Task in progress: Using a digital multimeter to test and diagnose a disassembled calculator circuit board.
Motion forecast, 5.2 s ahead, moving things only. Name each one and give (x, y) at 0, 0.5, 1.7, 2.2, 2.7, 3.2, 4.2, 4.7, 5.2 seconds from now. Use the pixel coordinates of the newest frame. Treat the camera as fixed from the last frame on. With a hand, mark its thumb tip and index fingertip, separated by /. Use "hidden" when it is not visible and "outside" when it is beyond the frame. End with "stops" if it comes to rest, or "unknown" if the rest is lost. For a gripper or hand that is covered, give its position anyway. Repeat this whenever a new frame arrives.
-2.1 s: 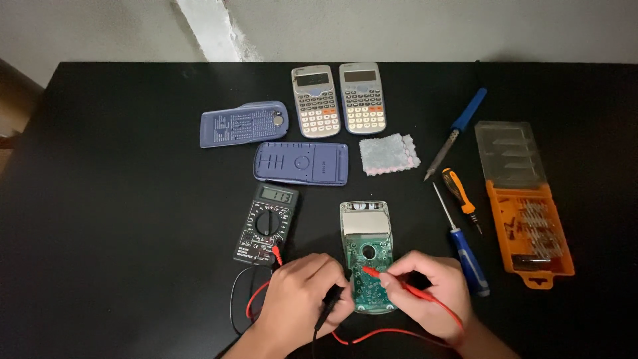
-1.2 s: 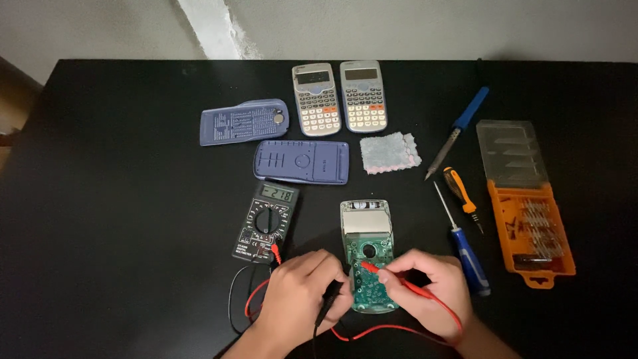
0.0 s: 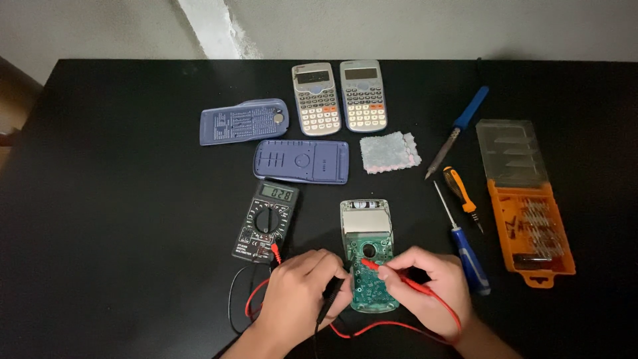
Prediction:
red multimeter probe: (395, 275) (395, 276) (395, 272) (396, 274) (427, 270) (428, 270) (432, 280) (432, 278) (429, 276)
black multimeter probe: (334, 289) (334, 289) (335, 287) (334, 287) (347, 287) (352, 286) (360, 279) stops
left hand: (347, 285)/(338, 280) (346, 285)/(337, 279) (345, 282)/(340, 277) (345, 286)/(339, 278) (365, 284)/(361, 280) (363, 292)/(364, 274) (362, 291)/(355, 290) stops
right hand: (384, 278)/(387, 275) (384, 278)/(387, 276) (385, 276)/(387, 272) (386, 277)/(389, 275) (416, 263)/(430, 276) (418, 261)/(429, 274) (428, 288)/(429, 282) (425, 286)/(424, 278) (424, 284)/(424, 278)

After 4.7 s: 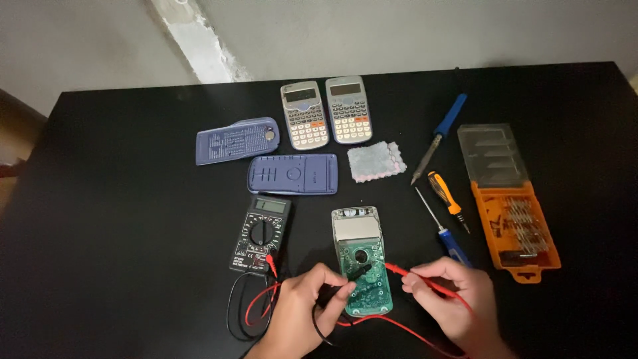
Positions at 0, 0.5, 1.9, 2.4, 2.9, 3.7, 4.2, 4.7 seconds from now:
red multimeter probe: (419, 279) (416, 277) (414, 272) (416, 273) (415, 269) (413, 265) stops
black multimeter probe: (346, 280) (348, 279) (350, 274) (350, 275) (350, 272) (350, 269) (353, 267) (345, 265)
left hand: (350, 289)/(341, 293) (349, 289)/(340, 291) (348, 285)/(342, 288) (350, 284)/(342, 288) (350, 282)/(341, 284) (350, 279)/(339, 282) (351, 279)/(341, 283) (347, 274)/(337, 279)
right hand: (413, 287)/(411, 279) (412, 285)/(412, 280) (407, 277)/(408, 275) (406, 278)/(409, 275) (408, 273)/(410, 275) (408, 270)/(408, 269) stops

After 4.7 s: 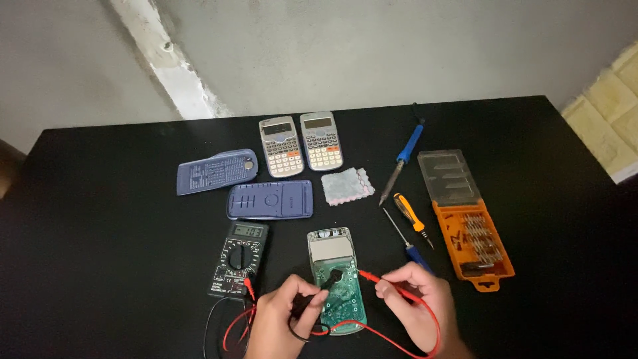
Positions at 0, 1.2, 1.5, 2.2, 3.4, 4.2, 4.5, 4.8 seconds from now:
red multimeter probe: (387, 284) (385, 287) (386, 286) (385, 285) (385, 287) (405, 336) outside outside
black multimeter probe: (322, 289) (323, 289) (324, 290) (324, 292) (328, 290) (318, 350) outside outside
left hand: (324, 299)/(315, 304) (323, 301)/(318, 302) (325, 301)/(319, 301) (325, 302)/(318, 302) (328, 302)/(321, 302) outside outside outside
right hand: (382, 292)/(383, 287) (378, 294)/(379, 288) (380, 294)/(381, 288) (378, 293)/(379, 287) (379, 293)/(380, 288) (416, 339)/(404, 335) outside outside/(392, 356)

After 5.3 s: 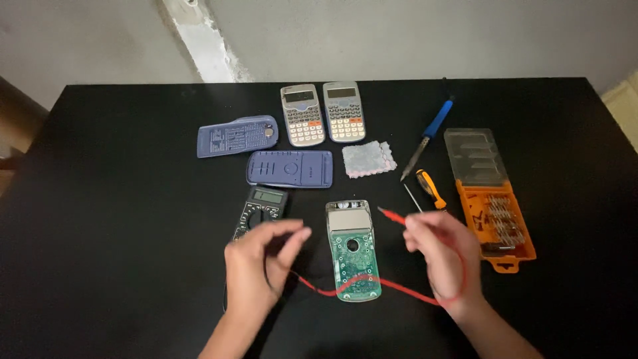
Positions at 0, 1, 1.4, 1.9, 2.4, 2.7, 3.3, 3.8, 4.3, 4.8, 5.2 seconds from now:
red multimeter probe: (410, 224) (406, 260) (400, 270) (400, 268) (399, 268) (400, 269) (400, 262) (401, 260) (408, 257) (407, 272) (404, 272)
black multimeter probe: (300, 230) (337, 247) (340, 252) (337, 253) (336, 254) (337, 253) (342, 250) (343, 251) (333, 245) (337, 267) (336, 266)
left hand: (304, 235)/(299, 226) (337, 255)/(336, 249) (340, 264)/(338, 256) (336, 266)/(333, 259) (335, 267)/(332, 261) (338, 262)/(333, 257) (340, 264)/(339, 256) (340, 264)/(339, 256) (332, 258)/(328, 252) (334, 283)/(331, 274) (337, 277)/(330, 272)
right hand: (413, 227)/(406, 223) (396, 259)/(397, 256) (388, 269)/(391, 268) (390, 268)/(390, 265) (389, 268)/(390, 266) (388, 268)/(390, 267) (389, 262)/(389, 262) (391, 257)/(390, 260) (405, 254)/(403, 248) (390, 261)/(399, 273) (384, 261)/(395, 273)

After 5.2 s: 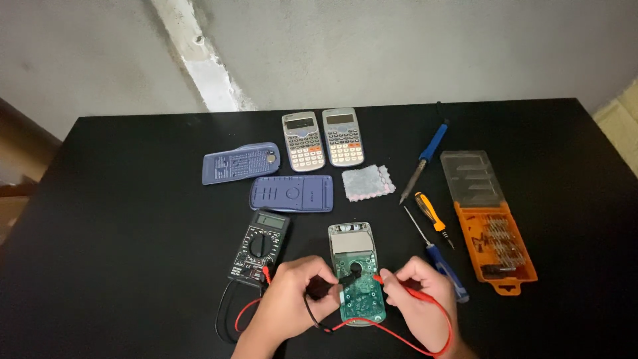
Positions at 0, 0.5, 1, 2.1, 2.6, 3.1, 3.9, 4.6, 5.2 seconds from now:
left hand: (337, 295)/(330, 290) (335, 295)/(330, 290) (336, 292)/(331, 289) (332, 299)/(328, 294) (330, 302)/(325, 295) (330, 302)/(325, 295) (329, 302)/(325, 295) (329, 302)/(325, 294) (328, 307)/(322, 299)

